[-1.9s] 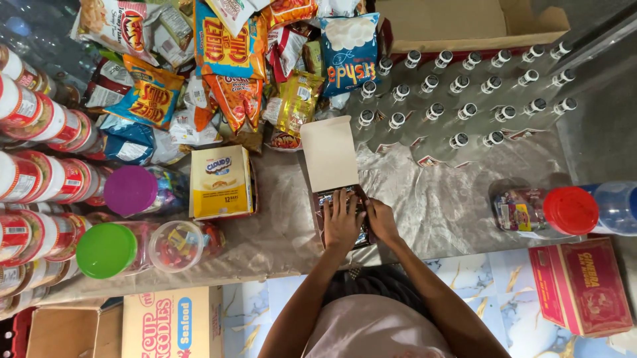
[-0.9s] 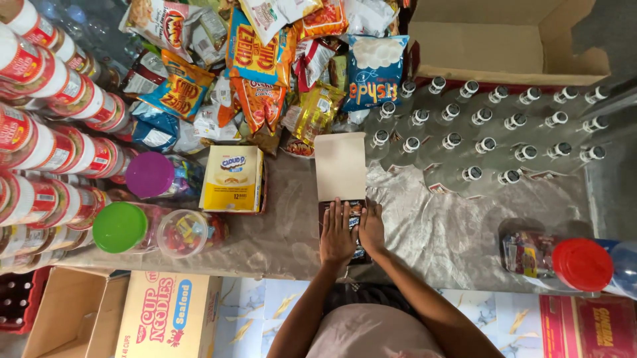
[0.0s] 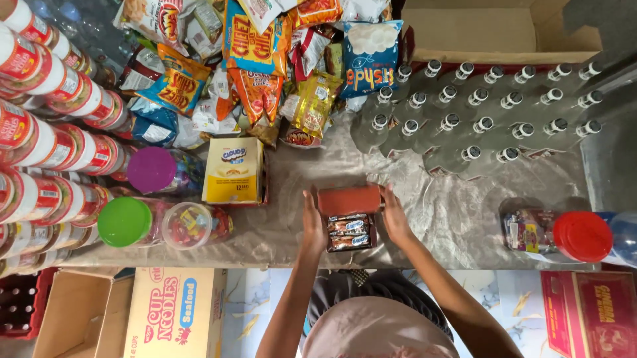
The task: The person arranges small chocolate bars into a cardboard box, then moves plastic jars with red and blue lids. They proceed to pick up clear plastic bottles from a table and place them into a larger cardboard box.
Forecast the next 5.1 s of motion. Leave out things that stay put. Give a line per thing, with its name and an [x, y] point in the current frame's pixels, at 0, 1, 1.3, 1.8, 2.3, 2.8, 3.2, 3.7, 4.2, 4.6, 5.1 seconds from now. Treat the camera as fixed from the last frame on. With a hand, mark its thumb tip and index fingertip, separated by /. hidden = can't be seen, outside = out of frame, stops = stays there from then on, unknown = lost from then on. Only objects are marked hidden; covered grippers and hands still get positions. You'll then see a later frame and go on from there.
brown Cloud 9 chocolate box: [349, 217] [342, 217] [343, 216] [344, 219] [342, 223] [344, 224] [344, 228] [314, 208] [251, 172] [249, 175] [244, 173]
left hand: [304, 192]/[313, 185] [321, 250]/[321, 244] [321, 248]/[321, 244] [326, 246]/[322, 247] [327, 251]/[322, 254] [322, 228]/[304, 219] [322, 225]/[317, 215] [289, 205]/[287, 202] [229, 163]/[223, 166] [229, 166]/[218, 166] [220, 157]/[224, 178]
right hand: [394, 186]/[376, 184] [365, 247]/[362, 234] [366, 246]/[362, 234] [365, 240]/[370, 230] [362, 248]/[368, 238] [361, 211]/[364, 197] [362, 213]/[366, 207] [332, 193]/[328, 188] [267, 156]/[265, 144] [265, 165]/[271, 154] [259, 166]/[260, 160]

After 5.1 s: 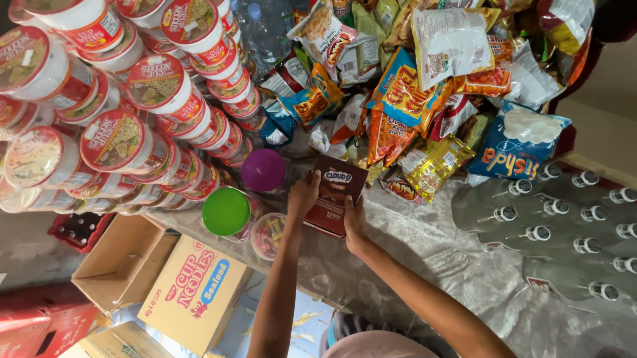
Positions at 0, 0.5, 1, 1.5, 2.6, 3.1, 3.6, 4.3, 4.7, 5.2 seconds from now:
plastic jar with red lid: outside outside outside outside outside [448, 286] [386, 280] [308, 267] [308, 260] [328, 263]
left hand: [318, 171]/[309, 189] [346, 195]/[339, 184] [469, 310]/[480, 307] outside outside/[519, 321] [440, 320]/[403, 260] [396, 307]/[361, 269] [326, 284]/[282, 264] [334, 278]/[296, 275] [419, 305]/[421, 297]
right hand: [350, 196]/[350, 190] [352, 214]/[367, 204] [474, 320]/[479, 303] outside outside [472, 306]/[473, 290] [412, 285]/[417, 268] [328, 279]/[337, 241] [328, 275]/[340, 239] [429, 304]/[425, 298]

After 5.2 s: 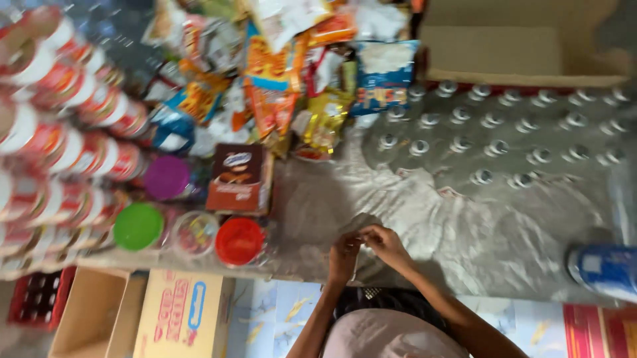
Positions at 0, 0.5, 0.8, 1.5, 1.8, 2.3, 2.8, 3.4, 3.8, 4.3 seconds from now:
plastic jar with blue lid: [605, 271] [605, 271] [605, 271] [613, 280] [582, 271] [440, 242] [348, 223] [305, 206] [302, 202] [288, 204]
left hand: [358, 242]/[358, 235] [483, 252]/[486, 246] [541, 270]/[547, 262] [602, 299]/[621, 250] [572, 284]/[575, 244] [464, 273]/[426, 222] [360, 244]/[317, 221] [315, 223]/[306, 195] [313, 215]/[310, 193] [341, 214]/[339, 195]
right hand: [365, 238]/[362, 234] [509, 265]/[508, 255] [555, 291]/[549, 282] [585, 289]/[625, 281] [558, 283]/[581, 270] [445, 267]/[452, 244] [360, 244]/[360, 205] [324, 225]/[316, 185] [319, 223]/[319, 180] [338, 217]/[337, 191]

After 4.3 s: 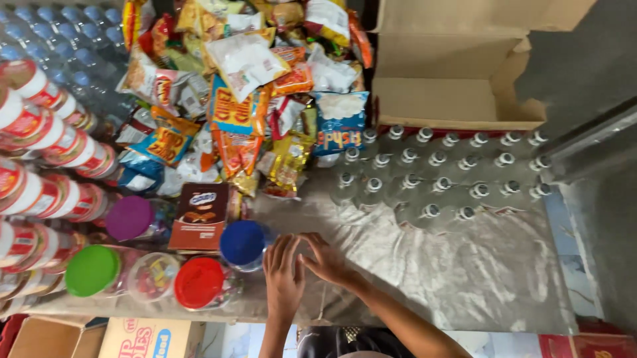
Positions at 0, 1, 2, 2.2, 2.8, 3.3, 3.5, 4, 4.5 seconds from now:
clear capped bottle: [419, 215] [419, 215] [422, 222] [419, 225] [457, 141] [424, 78] [415, 71] [399, 69] [403, 68]
clear capped bottle: [454, 218] [454, 218] [462, 226] [463, 229] [554, 159] [477, 77] [469, 76] [444, 76] [437, 67]
left hand: [299, 257]/[295, 238] [443, 234]/[445, 213] [430, 228]/[430, 211] [427, 233]/[427, 215] [452, 134]/[451, 120] [429, 65]/[428, 56] [421, 59]/[416, 51] [400, 63]/[398, 54] [398, 54]/[400, 47]
right hand: [301, 259]/[299, 233] [476, 224]/[470, 216] [458, 232]/[458, 215] [460, 235]/[462, 220] [563, 162]/[566, 132] [483, 67]/[487, 56] [472, 67]/[475, 57] [446, 70]/[451, 59] [436, 61]/[441, 53]

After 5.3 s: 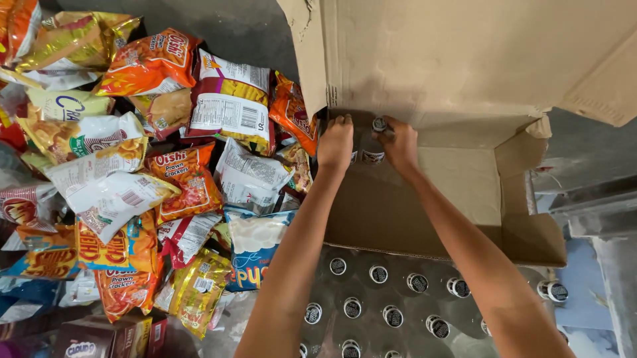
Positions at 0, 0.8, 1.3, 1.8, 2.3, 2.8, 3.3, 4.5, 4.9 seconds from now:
clear capped bottle: [347, 147] [337, 140] [329, 126] stops
clear capped bottle: [374, 142] [368, 144] [358, 131] stops
clear capped bottle: [349, 345] [349, 345] [349, 345] [349, 345] [323, 331] [323, 341] outside [338, 160] [338, 153]
clear capped bottle: [391, 352] [391, 352] [391, 352] [391, 352] [364, 346] outside outside [414, 274] [392, 220]
left hand: [345, 130]/[346, 118] [344, 174]/[344, 136] [341, 304]/[340, 276] outside/[336, 320] [337, 338]/[319, 322] [332, 355]/[320, 338] outside [348, 156]/[340, 144] [346, 154]/[336, 139]
right hand: [373, 133]/[380, 117] [379, 154]/[391, 129] [361, 290]/[358, 268] [358, 355]/[351, 326] [357, 347]/[365, 328] outside/[365, 350] outside [421, 283]/[426, 244] [393, 218]/[398, 192]

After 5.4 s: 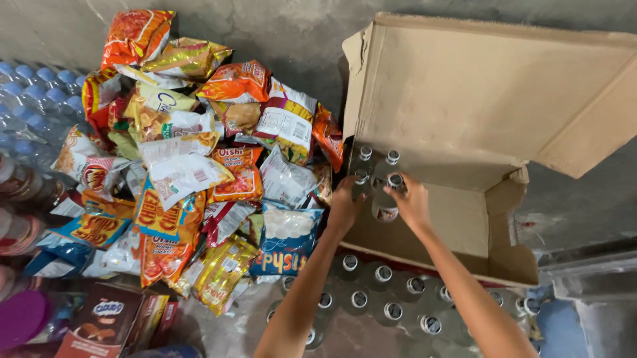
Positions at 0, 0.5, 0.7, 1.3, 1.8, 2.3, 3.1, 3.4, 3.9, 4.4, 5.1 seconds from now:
clear capped bottle: [387, 199] [382, 184] [382, 184] [380, 185] stops
clear capped bottle: [417, 355] [417, 355] [417, 355] [417, 355] [417, 355] [417, 355] [419, 354] [419, 352] outside outside [370, 210]
clear capped bottle: outside outside outside outside outside outside outside outside outside outside [456, 295]
left hand: [362, 196]/[358, 175] [356, 212]/[348, 192] [358, 217]/[353, 197] [355, 214]/[350, 197] [363, 244]/[364, 224] outside/[407, 348] outside/[434, 354] outside/[429, 351] outside outside [375, 196]/[368, 179]
right hand: [387, 187]/[393, 177] [378, 175]/[387, 166] [378, 176]/[386, 167] [375, 178]/[389, 166] [389, 211]/[402, 196] outside/[440, 343] outside/[474, 354] outside/[472, 355] outside outside [478, 289]/[487, 268]

